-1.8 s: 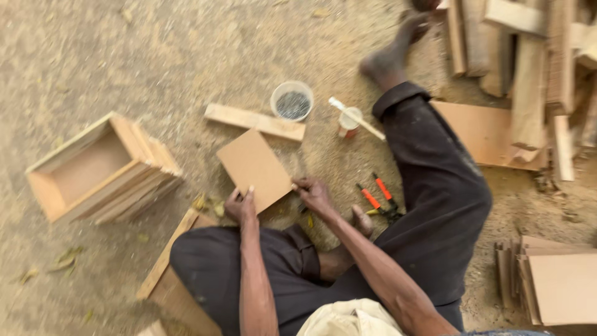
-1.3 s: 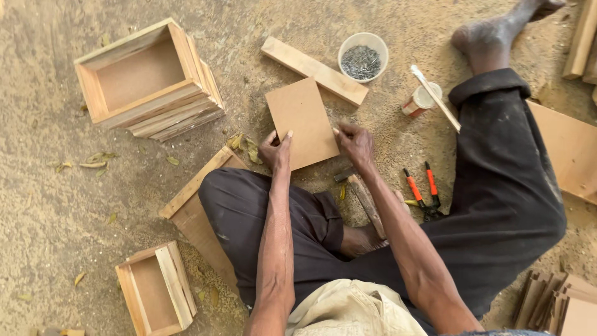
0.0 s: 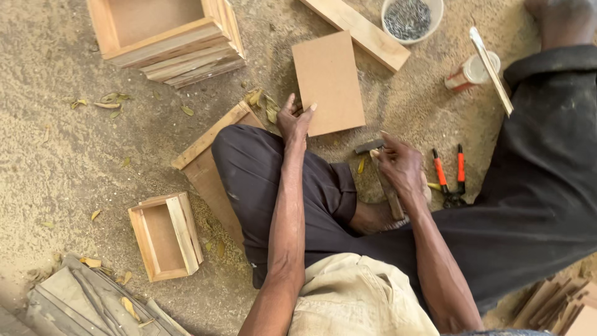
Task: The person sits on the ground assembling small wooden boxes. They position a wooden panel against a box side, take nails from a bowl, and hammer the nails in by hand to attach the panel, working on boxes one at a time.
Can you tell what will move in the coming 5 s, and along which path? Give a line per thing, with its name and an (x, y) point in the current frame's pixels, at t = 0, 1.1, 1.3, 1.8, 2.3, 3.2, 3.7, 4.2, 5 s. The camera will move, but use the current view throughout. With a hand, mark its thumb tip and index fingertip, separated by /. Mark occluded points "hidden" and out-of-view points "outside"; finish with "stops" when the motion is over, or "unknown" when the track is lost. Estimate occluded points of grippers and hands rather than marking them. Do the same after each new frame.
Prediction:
wooden-handled hammer: (382, 171) (370, 160) (372, 164) (380, 129) (376, 102) (395, 137) (389, 141) stops
left hand: (313, 109)/(291, 96) (329, 132)/(335, 118) (328, 133)/(333, 119) (333, 131)/(338, 115) (337, 130)/(344, 117) (355, 128)/(348, 104) (402, 18)/(410, 15) (404, 13)/(408, 18) (404, 11)/(405, 25)
right hand: (380, 154)/(384, 134) (373, 181)/(368, 147) (362, 183)/(382, 149) (365, 144)/(393, 119) (364, 118)/(393, 90) (384, 162)/(411, 138) (373, 165)/(395, 143) (371, 163)/(392, 142) (371, 163)/(389, 144)

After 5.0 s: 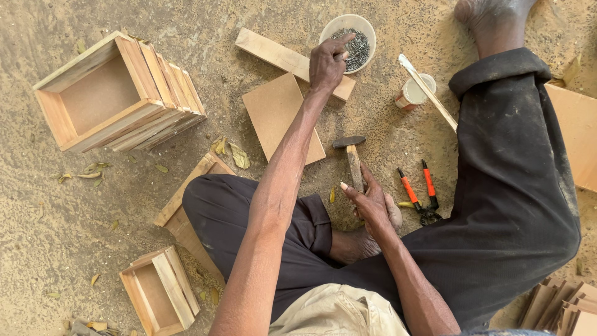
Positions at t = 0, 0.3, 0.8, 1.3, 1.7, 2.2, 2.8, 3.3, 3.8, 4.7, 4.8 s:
wooden-handled hammer: (354, 164) (355, 164) (355, 165) (356, 165) (356, 164) (362, 161) (371, 166) (359, 163) (349, 160) stops
left hand: (344, 40)/(347, 54) (351, 45)/(354, 41) (346, 41)/(347, 35) (341, 43)/(341, 34) (306, 113)/(309, 115) (321, 142)/(320, 140) (322, 142)/(314, 131) (322, 141)/(317, 133) (326, 143)/(317, 133) (324, 141)/(319, 133) (324, 138)/(320, 131)
right hand: (344, 189)/(361, 165) (343, 188)/(361, 164) (343, 188)/(361, 164) (343, 189)/(362, 164) (345, 188)/(363, 162) (353, 184)/(367, 159) (359, 196)/(383, 165) (357, 196)/(374, 163) (351, 190)/(359, 166) (358, 189)/(359, 167) (362, 193)/(355, 167)

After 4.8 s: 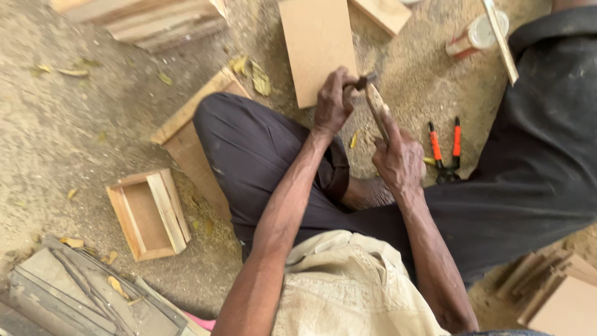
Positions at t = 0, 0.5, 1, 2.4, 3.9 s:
left hand: (353, 80)/(350, 71) (355, 94)/(348, 78) (347, 94)/(345, 78) stops
right hand: (382, 143)/(385, 113) (376, 140)/(398, 113) (368, 134)/(393, 109) (373, 145)/(374, 116) (376, 139)/(385, 113)

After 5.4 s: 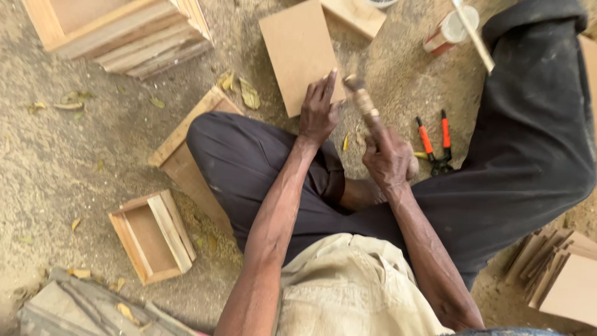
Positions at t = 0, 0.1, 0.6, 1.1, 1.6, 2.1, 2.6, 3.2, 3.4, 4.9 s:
wooden-handled hammer: (365, 103) (365, 104) (372, 103) (377, 115) (353, 146) stops
left hand: (337, 101)/(331, 71) (333, 99)/(330, 69) (337, 98)/(331, 67) (294, 57)/(272, 20) (283, 55)/(262, 42) (272, 83)/(265, 91) (275, 88)/(265, 92) (271, 88)/(263, 94) (273, 88)/(263, 92) (260, 90)/(263, 100)
right hand: (370, 136)/(373, 113) (372, 143)/(369, 112) (375, 134)/(377, 108) (378, 139)/(381, 113) (330, 123)/(346, 93) (348, 100)/(364, 78) (360, 100)/(357, 86) (355, 101)/(354, 88) (357, 97)/(355, 85) (361, 93)/(363, 79)

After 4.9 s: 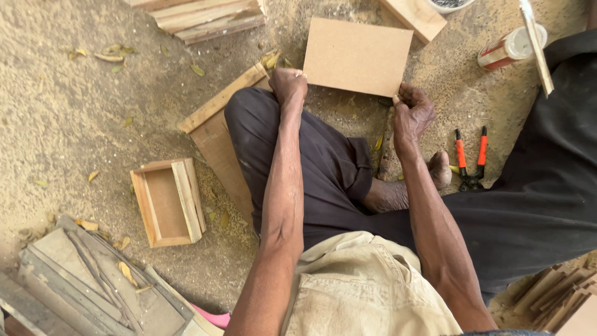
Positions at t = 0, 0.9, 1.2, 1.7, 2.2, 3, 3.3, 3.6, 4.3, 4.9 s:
wooden box with tan panel: (357, 58) (350, 59) (351, 58) (353, 57) (353, 57) (344, 56) (344, 56) (345, 56) (351, 51) (354, 56)
left hand: (298, 77)/(300, 86) (305, 79)/(295, 81) (307, 78)/(297, 83) (310, 75)/(301, 79) (314, 65)/(307, 50) outside outside outside (383, 55)/(386, 47) (378, 64)/(381, 57)
right hand: (400, 97)/(405, 83) (386, 87)/(391, 82) (388, 81)/(391, 73) (389, 74)/(395, 62) (390, 77)/(395, 67) (387, 85)/(391, 71) (389, 85)/(392, 70) (389, 83)/(393, 68) (395, 72)/(399, 58) (397, 94)/(404, 76)

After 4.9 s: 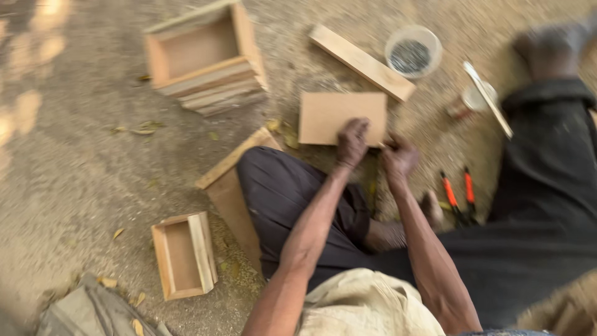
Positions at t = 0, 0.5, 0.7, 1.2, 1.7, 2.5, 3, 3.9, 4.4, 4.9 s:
wooden-handled hammer: (381, 182) (381, 182) (384, 170) (397, 173) (423, 159) (408, 145) (408, 145) (410, 157) stops
left hand: (366, 123)/(368, 118) (372, 132)/(372, 129) (373, 135)/(374, 132) (378, 135)/(375, 131) (378, 137)/(375, 133) stops
right hand: (388, 146)/(392, 131) (384, 182)/(392, 159) (378, 192)/(391, 158) (395, 202)/(408, 181) (412, 191)/(422, 173) (394, 163)/(410, 140) (401, 164)/(418, 139) (404, 181)/(428, 150) (401, 182)/(422, 154) (405, 182)/(425, 155)

